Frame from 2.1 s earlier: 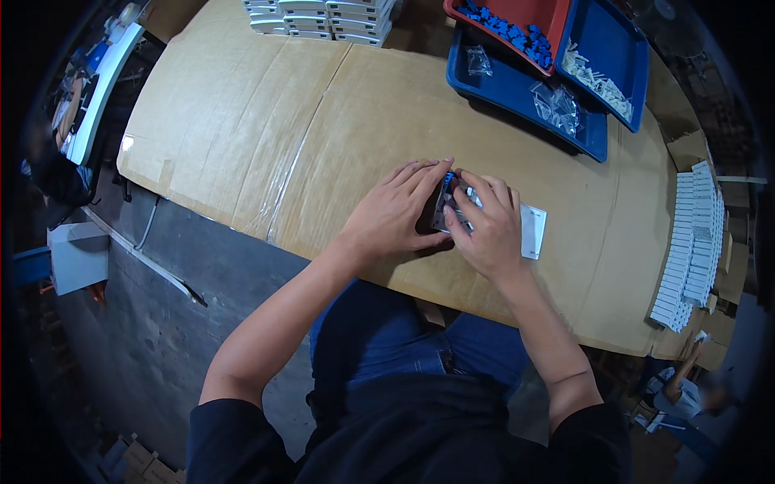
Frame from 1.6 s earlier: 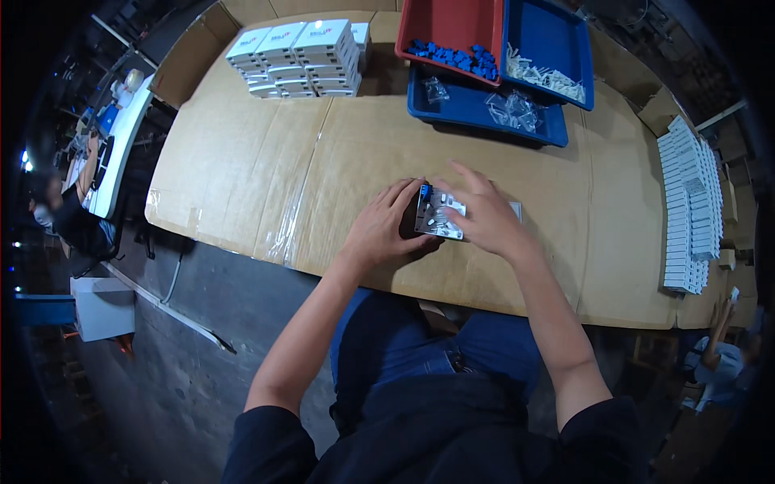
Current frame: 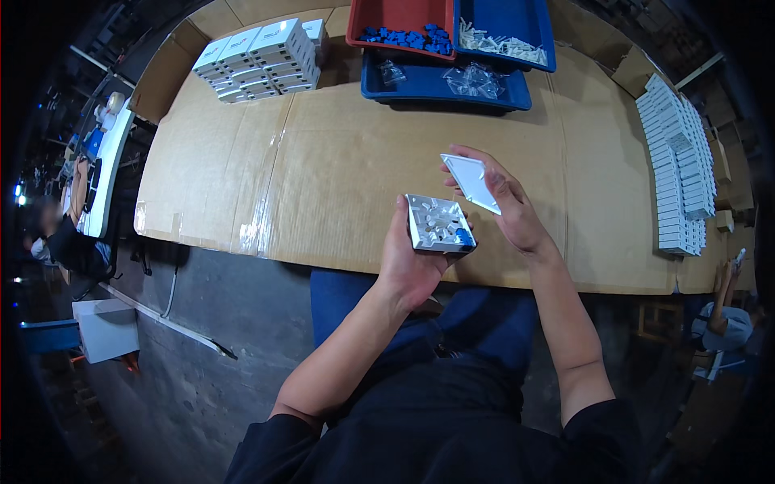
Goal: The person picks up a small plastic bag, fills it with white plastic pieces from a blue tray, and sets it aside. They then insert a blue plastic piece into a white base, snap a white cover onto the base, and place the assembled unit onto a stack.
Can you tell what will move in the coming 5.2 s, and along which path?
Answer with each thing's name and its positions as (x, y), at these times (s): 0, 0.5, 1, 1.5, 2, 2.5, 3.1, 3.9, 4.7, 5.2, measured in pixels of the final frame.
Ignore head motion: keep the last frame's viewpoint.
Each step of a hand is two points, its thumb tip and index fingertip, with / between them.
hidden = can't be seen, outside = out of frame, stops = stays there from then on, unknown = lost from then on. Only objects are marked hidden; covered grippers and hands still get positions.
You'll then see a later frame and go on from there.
white plastic base with parts inside: (440, 225) (446, 229) (448, 238) (447, 242) (432, 241) (452, 232) (452, 227) (458, 234) (457, 239) (446, 209)
white plastic cover: (471, 183) (441, 198) (437, 213) (441, 218) (442, 235) (457, 228) (453, 233) (458, 244) (458, 247) (435, 204)
left hand: (399, 200)/(449, 201) (404, 203)/(450, 200) (412, 208)/(456, 204) (418, 210)/(457, 210) (412, 208)/(451, 208) (460, 244)/(456, 223) (456, 242)/(441, 199) (453, 252)/(451, 219) (418, 217)/(454, 227) (438, 231)/(423, 201)
right hand: (496, 165)/(455, 153) (456, 206)/(433, 190) (448, 217)/(427, 204) (445, 212)/(427, 208) (441, 244)/(427, 211) (460, 227)/(462, 213) (473, 240)/(475, 216) (468, 258)/(469, 228) (477, 244)/(474, 213) (454, 230)/(475, 196)

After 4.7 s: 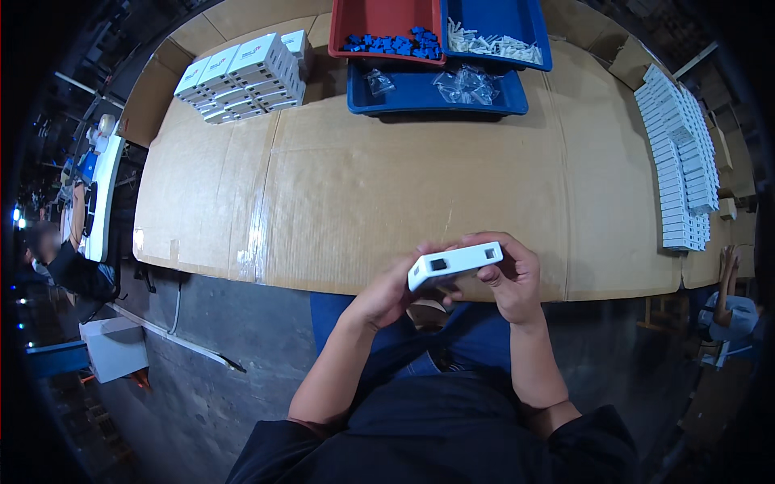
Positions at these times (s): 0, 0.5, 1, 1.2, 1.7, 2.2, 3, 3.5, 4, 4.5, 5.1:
white plastic base with parts inside: (454, 263) (442, 228) (633, 230) (699, 249) (712, 233) (708, 217) hidden hidden hidden hidden hidden
white plastic cover: (455, 271) (431, 223) (633, 226) (699, 245) (712, 229) (709, 214) hidden hidden hidden hidden hidden
left hand: (412, 241)/(451, 246) (435, 250)/(418, 221) (477, 272)/(475, 239) (478, 269)/(478, 241) (476, 268)/(475, 240) (472, 266)/(472, 240) (486, 268)/(485, 239) (496, 272)/(492, 243) (500, 297)/(498, 274) (496, 318)/(507, 299) (495, 304)/(503, 286)
right hand: (474, 270)/(470, 236) (450, 251)/(471, 211) (616, 232)/(651, 226) (689, 234)/(705, 250) (706, 223)/(717, 238) (705, 208)/(709, 220) (711, 224)/(711, 218) (608, 164)/(604, 157) (446, 71)/(443, 66) (286, 23)/(289, 23) (254, 66)/(275, 58)

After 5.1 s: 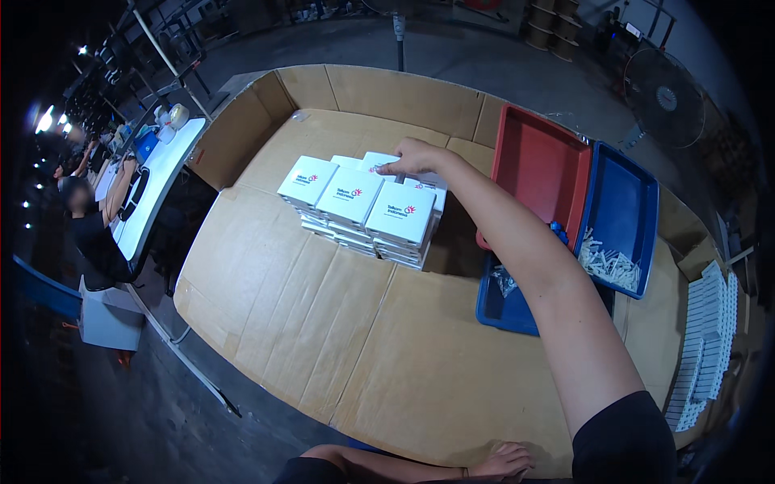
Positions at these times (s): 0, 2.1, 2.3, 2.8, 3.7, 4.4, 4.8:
white plastic box with logo cover: (381, 165) (529, 449) (533, 453) (528, 453) (522, 450) (514, 448) (511, 438)
left hand: (519, 476)/(530, 465) (523, 430)/(527, 422) (529, 436)/(535, 431) (524, 435)/(533, 429) (518, 436)/(523, 423) (508, 431)/(517, 419) (510, 434)/(508, 401)
right hand: (374, 175)/(395, 168) (520, 469)/(543, 432) (521, 471)/(544, 434) (518, 472)/(542, 435) (518, 472)/(533, 436) (520, 469)/(530, 429) (502, 459)/(519, 428)

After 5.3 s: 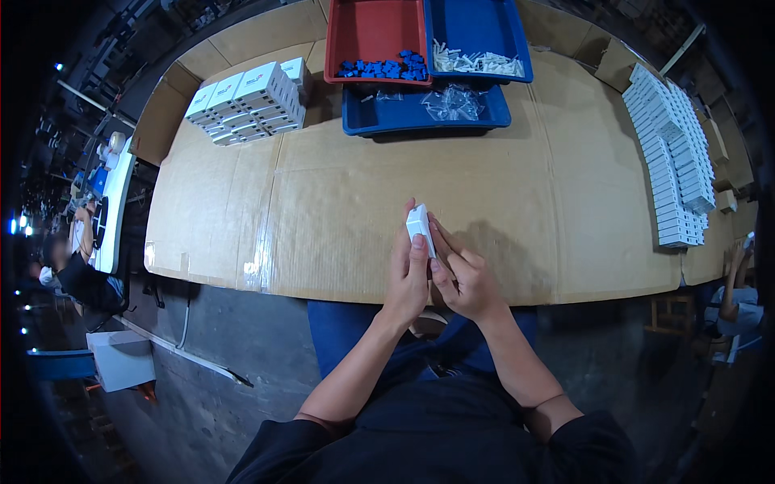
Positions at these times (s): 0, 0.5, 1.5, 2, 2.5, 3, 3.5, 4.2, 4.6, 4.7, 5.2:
white plastic box with logo cover: (420, 231) (420, 229) (417, 252) (417, 254) (424, 244) (437, 256) (451, 235) (411, 237) (415, 238) (418, 239) (408, 235)
left hand: (416, 235)/(417, 207) (418, 239)/(413, 206) (426, 273)/(409, 218) (416, 276)/(406, 219) (399, 229)/(427, 211) (418, 234)/(452, 239) (444, 250)/(425, 207) (405, 232)/(419, 225) (408, 233)/(427, 231) (410, 233)/(430, 235) (407, 233)/(399, 208)
right hand: (431, 264)/(430, 233) (437, 261)/(432, 228) (425, 263)/(419, 241) (433, 258)/(417, 244) (427, 285)/(441, 221) (435, 291)/(443, 230) (487, 236)/(450, 218) (432, 262)/(426, 233) (439, 260)/(433, 233) (440, 261)/(435, 234) (438, 259)/(426, 230)

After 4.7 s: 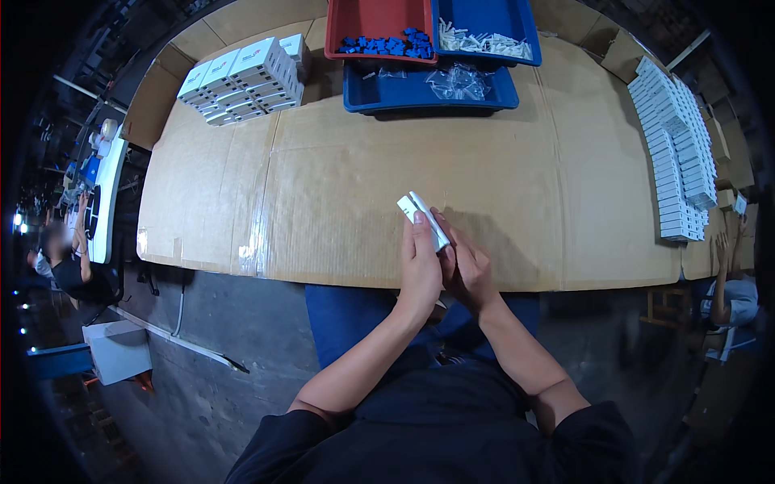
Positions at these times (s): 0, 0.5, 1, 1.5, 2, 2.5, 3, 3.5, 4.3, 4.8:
white plastic box with logo cover: (423, 220) (413, 216) (431, 222) (413, 217) (416, 223) (415, 226) (421, 223) (424, 227) (433, 246) (439, 240)
left hand: (415, 215)/(436, 216) (412, 214)/(403, 188) (433, 229)/(412, 184) (394, 216)/(404, 184) (394, 230)/(408, 190) (394, 220)/(408, 189) (404, 220)/(417, 196) (413, 228)/(419, 197) (410, 254)/(424, 195) (446, 266)/(424, 196)
right hand: (446, 243)/(441, 216) (444, 241)/(432, 211) (442, 233)/(440, 208) (421, 251)/(426, 217) (426, 256)/(431, 222) (428, 249)/(433, 220) (424, 248)/(433, 219) (433, 249)/(436, 219) (470, 228)/(432, 230) (461, 225)/(440, 221)

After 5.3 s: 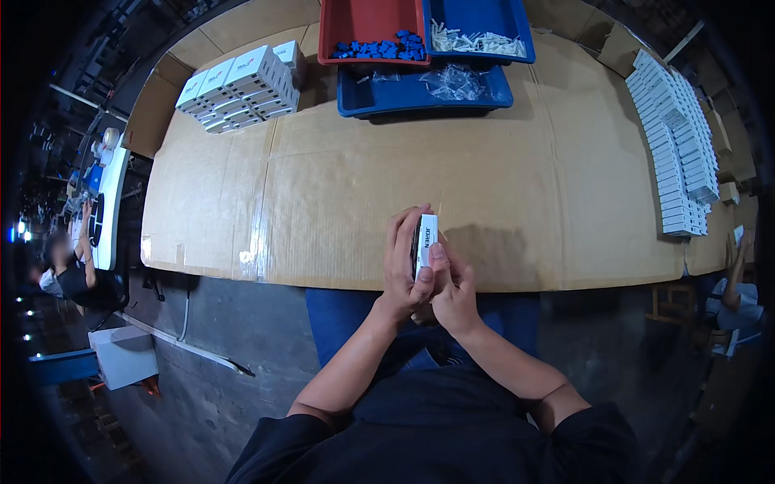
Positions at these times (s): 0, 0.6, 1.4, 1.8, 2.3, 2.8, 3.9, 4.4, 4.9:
white plastic box with logo cover: (425, 246) (425, 233) (437, 248) (443, 227) (410, 224) (411, 228) (413, 227) (413, 234) (423, 239)
left hand: (435, 268)/(420, 209) (434, 260)/(413, 196) (415, 227)/(454, 229) (444, 243)/(436, 206) (400, 221)/(427, 220) (403, 221)/(431, 233) (388, 226)/(405, 188) (386, 239)/(415, 198) (416, 256)/(406, 196)
right hand: (431, 250)/(427, 225) (446, 234)/(425, 227) (433, 284)/(437, 224) (473, 230)/(447, 201) (429, 252)/(428, 221) (436, 248)/(432, 222) (418, 261)/(427, 222) (424, 269)/(432, 232) (448, 233)/(432, 221)

